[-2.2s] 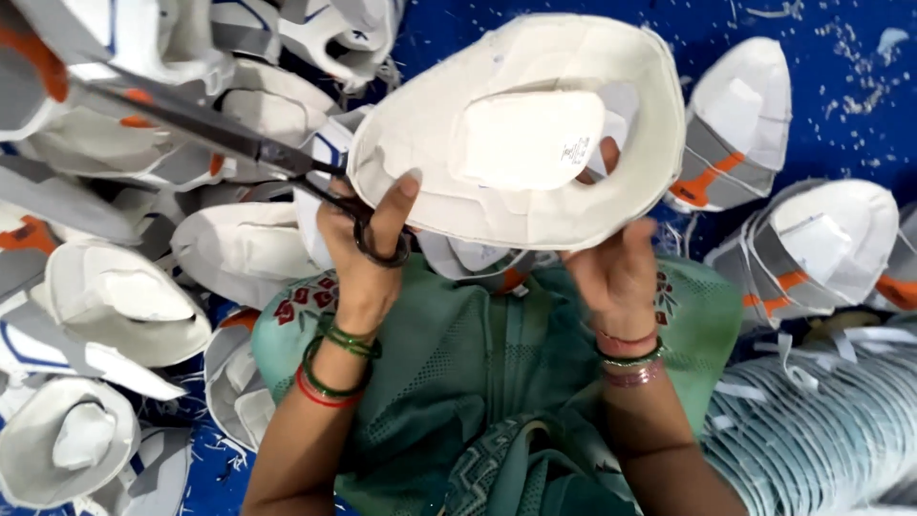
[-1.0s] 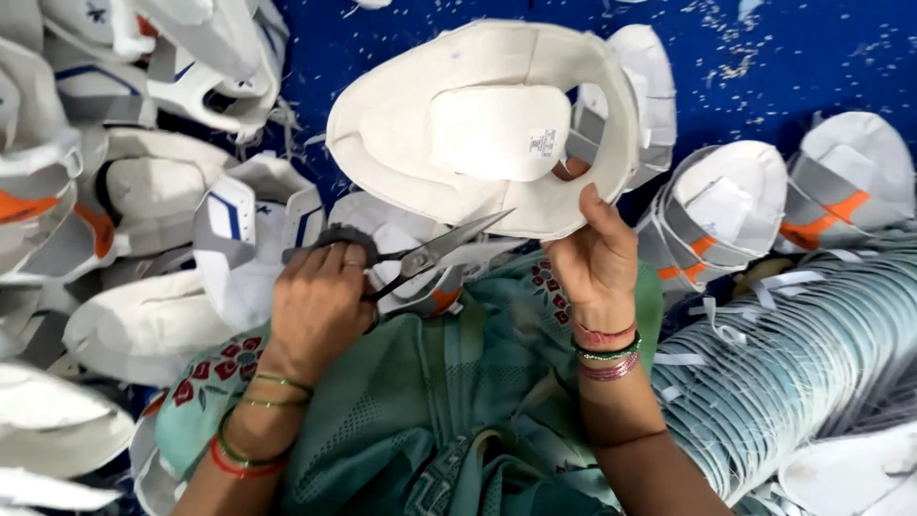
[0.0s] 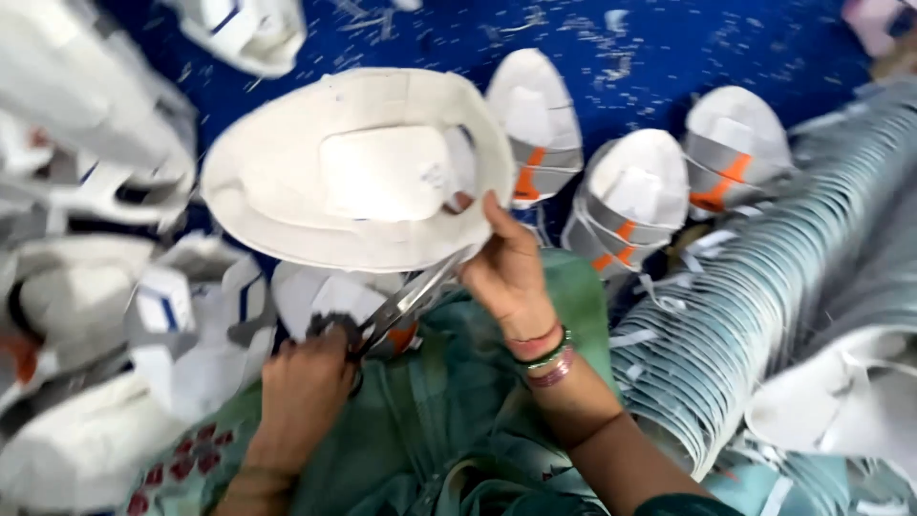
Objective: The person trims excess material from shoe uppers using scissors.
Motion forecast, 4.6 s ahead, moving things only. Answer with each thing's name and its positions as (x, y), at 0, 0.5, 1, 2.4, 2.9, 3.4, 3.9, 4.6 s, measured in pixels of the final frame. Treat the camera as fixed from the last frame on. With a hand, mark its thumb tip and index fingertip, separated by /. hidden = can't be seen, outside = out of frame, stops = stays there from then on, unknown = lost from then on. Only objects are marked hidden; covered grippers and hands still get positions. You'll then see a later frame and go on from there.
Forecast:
large black-handled scissors: (390, 312) (166, 318) (373, 304) (92, 311) (221, 339) (186, 313) (140, 295) (94, 322)
white and grey shoe upper: (358, 169) (422, 249) (469, 193) (315, 276) (384, 263) (293, 317) (449, 240) (618, 169)
left hand: (357, 348)/(337, 353) (275, 319)/(277, 317) (354, 353)/(327, 329) (236, 344)/(247, 305) (276, 350)/(282, 329) (275, 361)/(288, 330) (215, 334)/(250, 322) (173, 343)/(213, 327)
right hand: (496, 201)/(472, 195) (429, 287)/(419, 271) (554, 228)/(545, 185) (413, 341)/(402, 316) (414, 349)/(411, 318) (417, 377)/(379, 362) (454, 325)/(463, 306) (566, 189)/(583, 185)

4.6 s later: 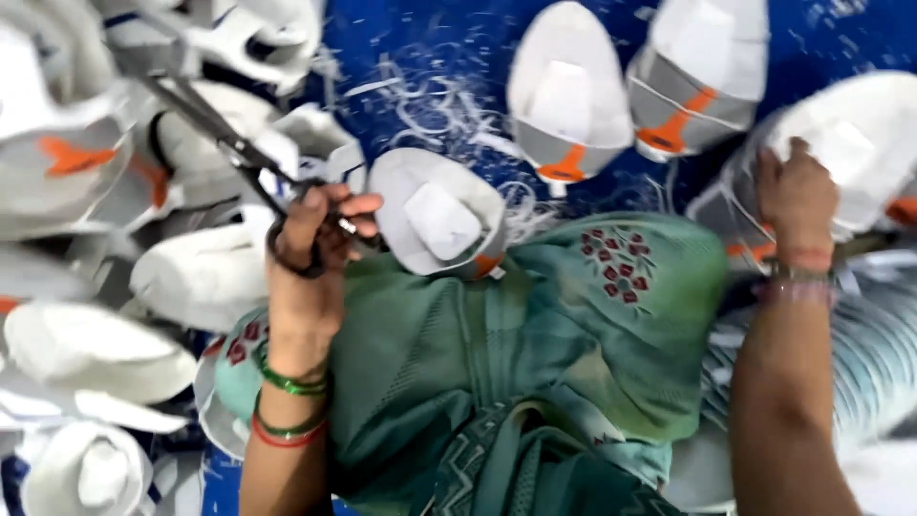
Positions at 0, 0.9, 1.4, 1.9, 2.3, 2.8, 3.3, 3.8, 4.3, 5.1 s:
large black-handled scissors: (244, 152) (126, 191) (259, 165) (251, 158) (252, 155) (281, 147) (457, 242) (462, 242) (450, 233) (322, 201)
white and grey shoe upper: (853, 143) (834, 169) stops
white and grey shoe upper: (304, 165) (353, 77) (374, 159) (407, 196) (403, 209) (421, 227) (723, 160) (704, 149) (714, 158) (616, 158)
left hand: (307, 197)/(342, 191) (267, 220)/(287, 199) (383, 238)/(377, 206) (358, 247)/(364, 202) (343, 241)/(359, 198) (364, 232)/(366, 201) (384, 266)/(383, 234) (392, 275)/(393, 258) (378, 264)/(377, 232) (400, 250)/(356, 207)
right hand: (760, 149)/(784, 150) (406, 155)/(406, 152) (523, 195)/(500, 191) (532, 221)/(539, 188) (541, 224)/(547, 211) (526, 282)/(507, 255) (618, 250)/(650, 206) (613, 245)/(637, 207) (637, 233)/(672, 185) (659, 251)/(641, 228)

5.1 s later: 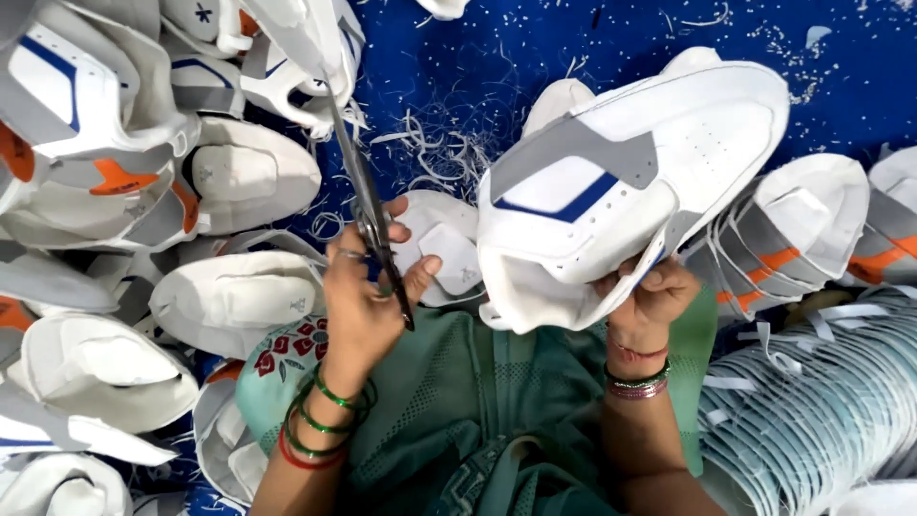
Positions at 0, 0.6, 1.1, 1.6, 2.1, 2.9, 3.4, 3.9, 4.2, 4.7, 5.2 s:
large black-handled scissors: (370, 218) (304, 194) (334, 184) (353, 177) (338, 183) (402, 188) (416, 193) (423, 194) (423, 196) (411, 192) (381, 187)
white and grey shoe upper: (623, 193) (458, 228) (482, 215) (472, 180) (462, 182) (506, 228) (501, 230) (506, 228) (505, 229) (524, 226) outside
left hand: (435, 265)/(400, 225) (367, 213)/(392, 207) (392, 222)/(410, 227) (440, 261)/(437, 246) (418, 251)/(418, 239) (446, 250)/(436, 251) (456, 250)/(447, 251) (459, 252)/(445, 257) (458, 254)/(446, 255) (447, 255)/(435, 260) (421, 236)/(430, 242)
right hand: (657, 279)/(640, 258) (552, 250)/(528, 218) (582, 219)/(565, 198) (453, 324)/(435, 278) (521, 301)/(523, 276) (544, 321)/(543, 292) (563, 264)/(535, 249) (573, 261)/(539, 243) (574, 262)/(540, 242) (485, 349)/(481, 311) (797, 204)/(814, 202)

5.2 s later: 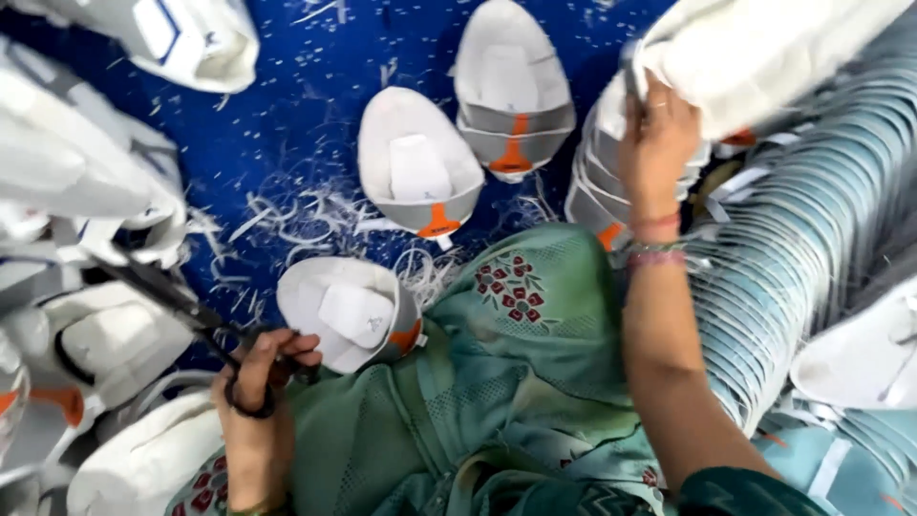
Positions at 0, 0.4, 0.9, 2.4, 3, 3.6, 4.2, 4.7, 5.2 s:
large black-handled scissors: (193, 312) outside outside outside outside outside outside outside (60, 372)
white and grey shoe upper: (767, 50) (592, 138) hidden (605, 140) stops
white and grey shoe upper: (146, 459) (146, 459) (141, 515) (172, 356) (192, 387) (190, 396) (250, 355) (237, 363) (221, 334)
left hand: (260, 338)/(286, 330) (80, 413)/(76, 410) outside (118, 386)/(128, 363) (78, 423)/(123, 405) (118, 433)/(111, 394) (163, 418)/(145, 396) (161, 425)/(138, 429) (202, 400)/(204, 388)
right hand: (620, 117)/(632, 108) (557, 132)/(570, 109) (232, 408)/(215, 406) (360, 346)/(321, 311) (357, 398)/(328, 376) (418, 327)/(388, 310) (439, 260)/(417, 269) (432, 263)/(404, 270) (392, 254)/(370, 254)

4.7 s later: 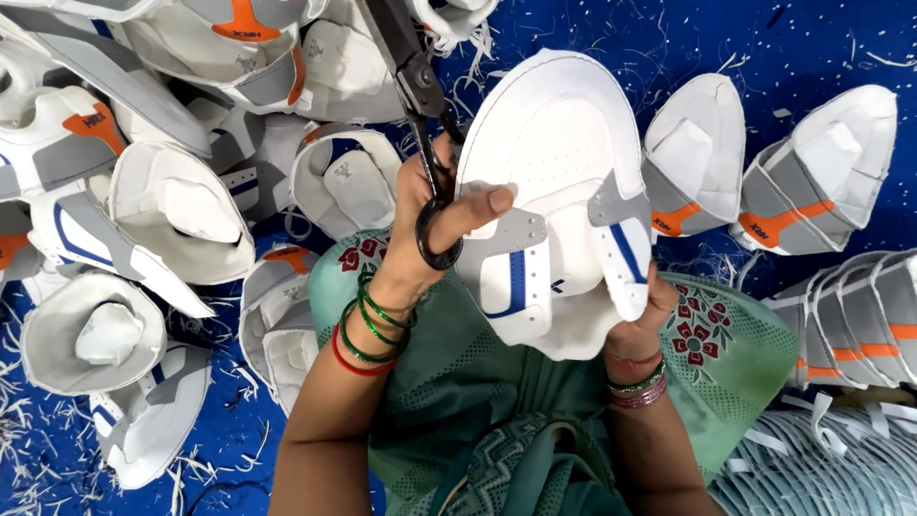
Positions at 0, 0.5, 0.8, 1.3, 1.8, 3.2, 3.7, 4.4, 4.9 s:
large black-handled scissors: (421, 86) (463, 87) (448, 86) (475, 95) (499, 109) (538, 224) (548, 222) (558, 231) (555, 245)
white and grey shoe upper: (552, 204) (588, 176) (599, 197) (626, 221) (630, 229) (675, 218) (674, 214) (676, 213) (702, 211)
left hand: (503, 198)/(472, 182) (520, 206)/(508, 196) (489, 204)/(513, 170) (496, 215)/(513, 187) (512, 230)/(527, 193) (474, 225)/(491, 197) (479, 212)/(492, 196) (483, 219)/(500, 200) (487, 244)/(500, 229)
right hand: (658, 265)/(629, 247) (672, 234)/(655, 217) (649, 311)/(646, 242) (644, 319)/(671, 273) (687, 281)/(691, 230) (742, 269)/(731, 234) (736, 261)/(721, 229) (734, 265)/(721, 235) (731, 267)/(729, 237)

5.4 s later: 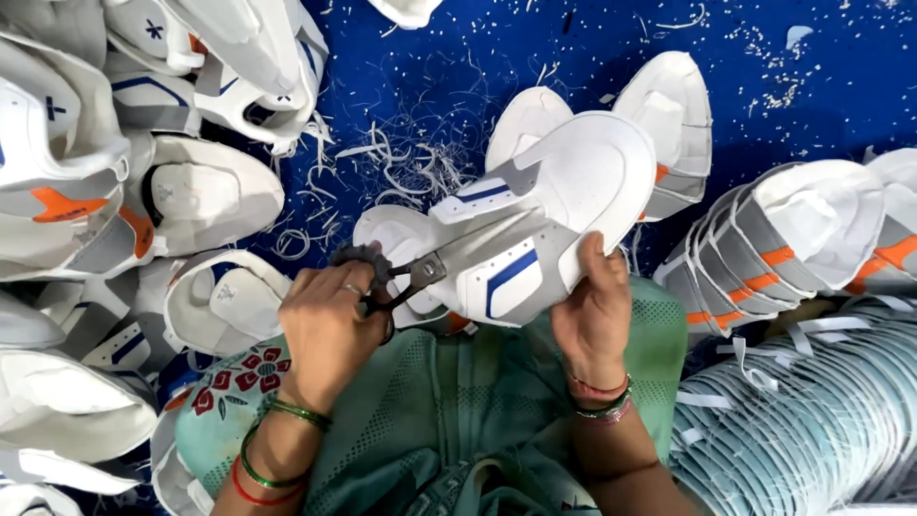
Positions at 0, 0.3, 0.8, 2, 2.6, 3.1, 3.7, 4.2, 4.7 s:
large black-handled scissors: (427, 268) (442, 274) (451, 280) (442, 280) (451, 285) (449, 282) (353, 247) (337, 202) (386, 215)
white and grey shoe upper: (545, 218) (555, 212) (553, 215) (556, 212) (566, 209) (561, 202) (494, 250) (431, 301) (432, 292)
left hand: (383, 298)/(373, 279) (378, 303)/(380, 278) (385, 312)/(388, 289) (384, 308)/(384, 293) (390, 321)/(392, 301) (400, 317)/(397, 294) (404, 292)/(355, 267) (396, 298)/(398, 268) (419, 295)/(406, 274)
right hand: (598, 238)/(579, 210) (597, 247)/(587, 221) (593, 250)/(584, 224) (590, 250)/(582, 225) (588, 257)/(583, 235) (599, 257)/(592, 228) (565, 245)/(548, 229) (485, 308)/(470, 300) (473, 328)/(466, 308)

